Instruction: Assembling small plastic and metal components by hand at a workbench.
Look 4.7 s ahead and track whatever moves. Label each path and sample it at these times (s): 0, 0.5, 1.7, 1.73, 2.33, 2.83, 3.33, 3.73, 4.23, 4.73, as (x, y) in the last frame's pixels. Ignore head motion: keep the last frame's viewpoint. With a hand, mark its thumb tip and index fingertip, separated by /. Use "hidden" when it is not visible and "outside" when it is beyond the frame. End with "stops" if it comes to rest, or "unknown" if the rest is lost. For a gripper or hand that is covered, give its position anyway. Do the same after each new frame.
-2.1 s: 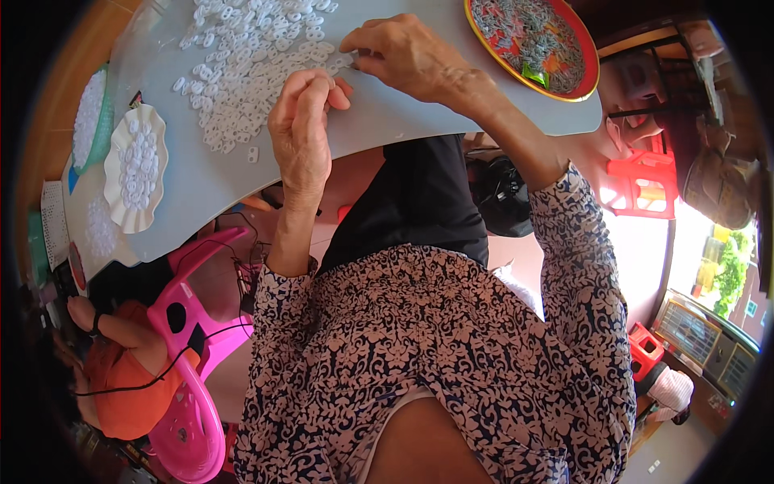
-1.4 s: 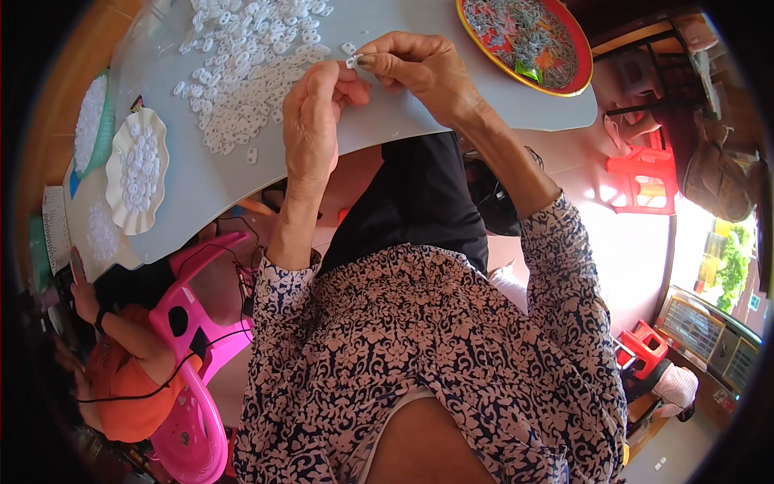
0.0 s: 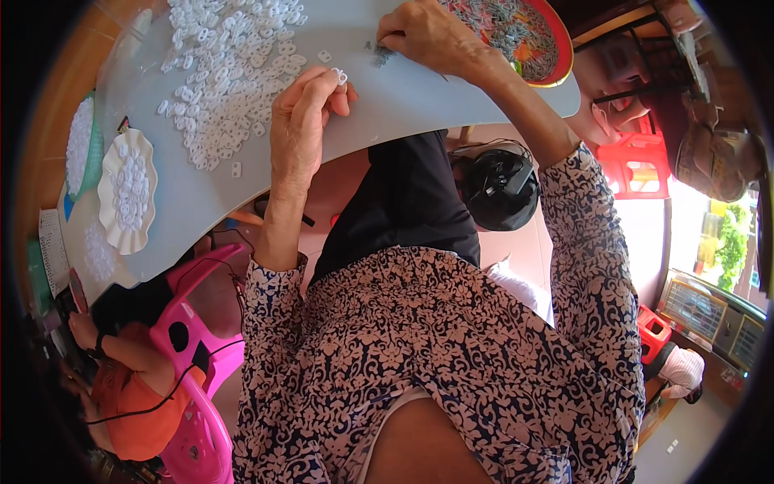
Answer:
flat white plastic two-hole plate: (340, 76) (343, 76) (364, 82) (364, 82) (364, 81) (373, 82) (366, 81) (365, 74) hidden hidden
white oval plastic cap: hidden hidden hidden hidden hidden hidden hidden hidden (294, 57) (332, 56)
left hand: (331, 72)/(345, 91) (334, 75)/(349, 92) (358, 78)/(363, 92) (360, 79)/(364, 93) (359, 78)/(371, 88) (371, 85)/(374, 97) (364, 83)/(371, 91) (364, 80)/(370, 89) (287, 60)/(294, 42) (327, 59)/(338, 50)
right hand: (388, 36)/(393, 35) (380, 37)/(384, 36) (376, 70)/(370, 72) (376, 70)/(371, 73) (379, 68)/(372, 74) (375, 72)/(374, 79) (378, 65)/(375, 73) (375, 68)/(373, 73) (379, 68)/(372, 69) (378, 66)/(372, 67)

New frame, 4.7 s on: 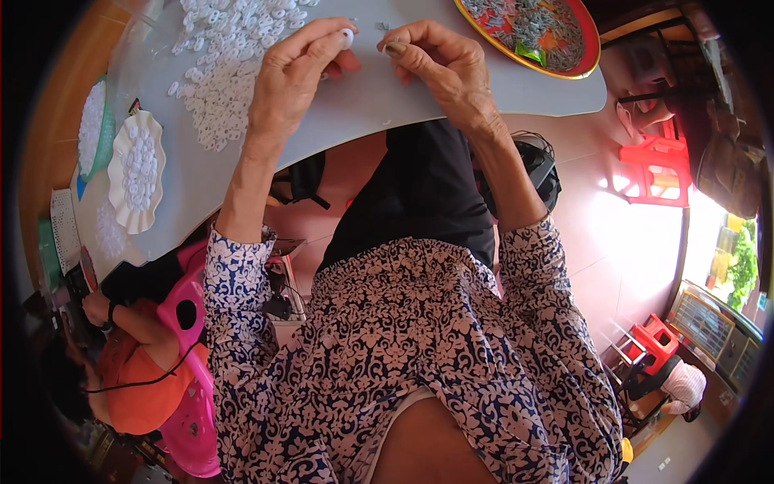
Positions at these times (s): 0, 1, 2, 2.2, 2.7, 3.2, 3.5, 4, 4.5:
white oval plastic cap: (346, 38) (364, 38) (383, 43) (386, 41) (382, 49) (382, 53) (382, 58) (385, 53) hidden
left hand: (341, 41)/(353, 31) (351, 37)/(366, 41) (368, 37)/(368, 59) (373, 38)/(374, 58) (368, 43)/(372, 56) (369, 45)/(373, 60) (371, 52)/(373, 65) (380, 62)/(376, 76) (351, 70)/(364, 89)
right hand: (394, 48)/(388, 50) (394, 53)/(387, 46) (389, 54)/(385, 34) (392, 53)/(386, 34) (373, 72)/(378, 42) (372, 67)/(382, 54) (375, 69)/(382, 59) (397, 55)/(393, 52) outside

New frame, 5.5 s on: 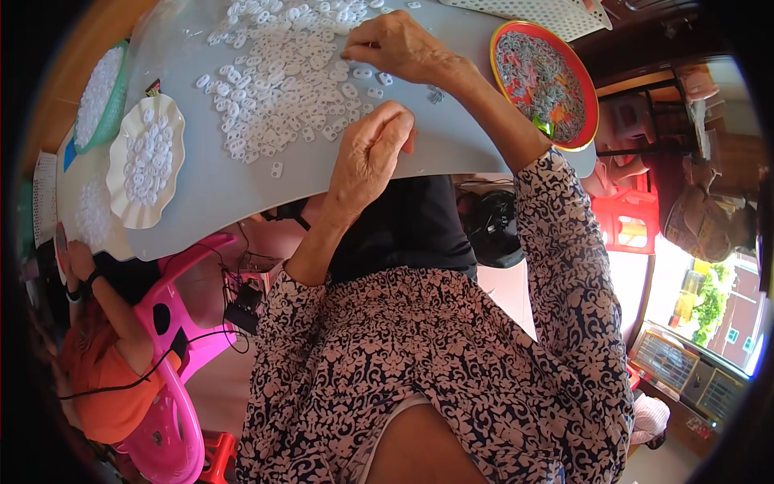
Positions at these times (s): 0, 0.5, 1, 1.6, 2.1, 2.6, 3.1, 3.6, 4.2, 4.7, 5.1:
flat white plastic two-hole plate: hidden hidden hidden hidden (390, 89) (395, 99) (398, 106) stops
left hand: (407, 116)/(407, 133) (408, 116)/(406, 132) (406, 113)/(407, 131) (396, 104)/(399, 123) (385, 89)/(389, 91) (391, 98)/(396, 104) (395, 104)/(397, 110) (399, 108)/(397, 111) (398, 105)/(398, 109) (398, 105)/(399, 111) (393, 105)/(399, 104)
right hand: (356, 50)/(356, 47) (373, 40)/(367, 37) (371, 45)/(366, 41) (374, 53)/(371, 48) (399, 86)/(393, 89) (448, 58)/(450, 60) (438, 74)/(437, 68) (450, 72)/(452, 69) (456, 74)/(447, 67) (442, 84)/(440, 76) (419, 99)/(410, 93)

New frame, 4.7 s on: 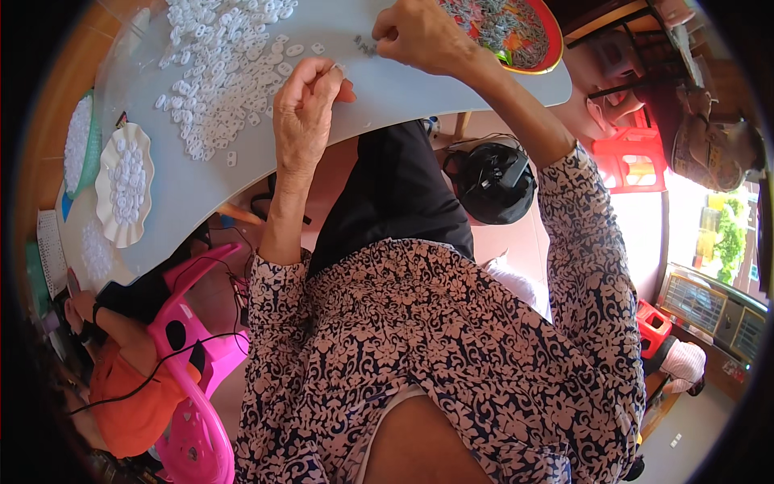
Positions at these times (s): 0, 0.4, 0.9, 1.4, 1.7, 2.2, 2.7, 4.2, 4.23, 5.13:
tiny metal spring: hidden (353, 56) (338, 66) (348, 63) (344, 64) (343, 64) (344, 69) hidden hidden hidden
left hand: (337, 70)/(342, 77) (333, 71)/(342, 70) (335, 72)/(344, 71) (332, 69)/(340, 73) (332, 69)/(340, 73) (334, 70)/(342, 72) (332, 70)/(339, 73) (337, 73)/(344, 75) (337, 72)/(344, 74) (285, 56)/(288, 41)
right hand: (388, 42)/(385, 36) (359, 59)/(351, 57) (349, 63)/(341, 62) (356, 59)/(346, 56) (353, 60)/(347, 46) (354, 59)/(348, 44) (352, 65)/(349, 48) (348, 63)/(348, 67) stops

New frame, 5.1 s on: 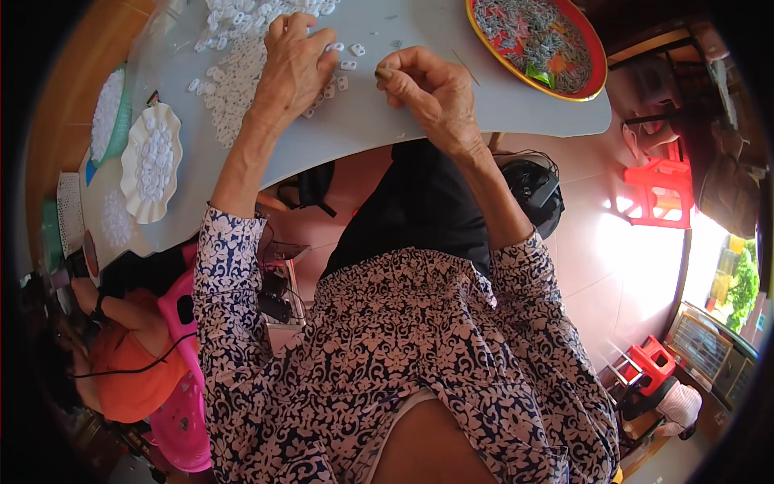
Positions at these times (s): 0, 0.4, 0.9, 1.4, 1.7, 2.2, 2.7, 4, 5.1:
flat white plastic two-hole plate: hidden hidden hidden hidden hidden (381, 69) (383, 73) (382, 74) (379, 84)
white oval plastic cap: (336, 47) (360, 49) (392, 64) (373, 52) (377, 54) (381, 57) (383, 62) (383, 67) (379, 80)
left hand: (325, 52)/(329, 38) (349, 59)/(347, 51) (376, 60)/(376, 65) (359, 48)/(375, 57) (364, 48)/(374, 65) (369, 53)/(372, 68) (371, 56)/(377, 64) (373, 63)/(375, 74) (367, 68)/(367, 94)
right hand: (384, 73)/(382, 73) (389, 64)/(387, 63) (411, 52)/(399, 55) (390, 66)/(388, 51) (389, 70)/(390, 47) (387, 70)/(387, 48) (380, 83)/(382, 55) (383, 86)/(380, 62) (372, 95)/(388, 81)

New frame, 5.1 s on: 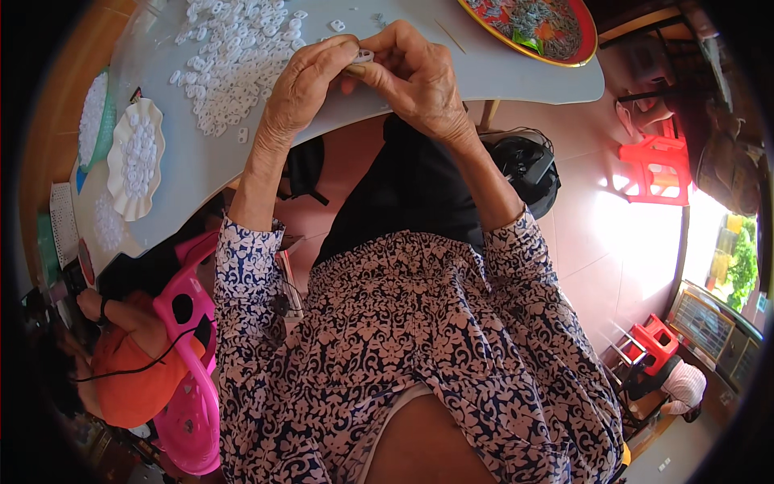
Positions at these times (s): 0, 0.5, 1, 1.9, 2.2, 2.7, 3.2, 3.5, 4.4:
left hand: (349, 44)/(350, 70) (344, 43)/(349, 68) (361, 56)/(363, 67) (357, 77)/(362, 89) (362, 85)/(366, 92) (365, 87)/(368, 93) (364, 75)/(368, 86) (355, 65)/(359, 80) (322, 39)/(330, 42)
right hand: (355, 70)/(371, 55) (356, 66)/(359, 52) (373, 51)/(374, 56) outside outside outside outside outside (333, 16)/(332, 26)

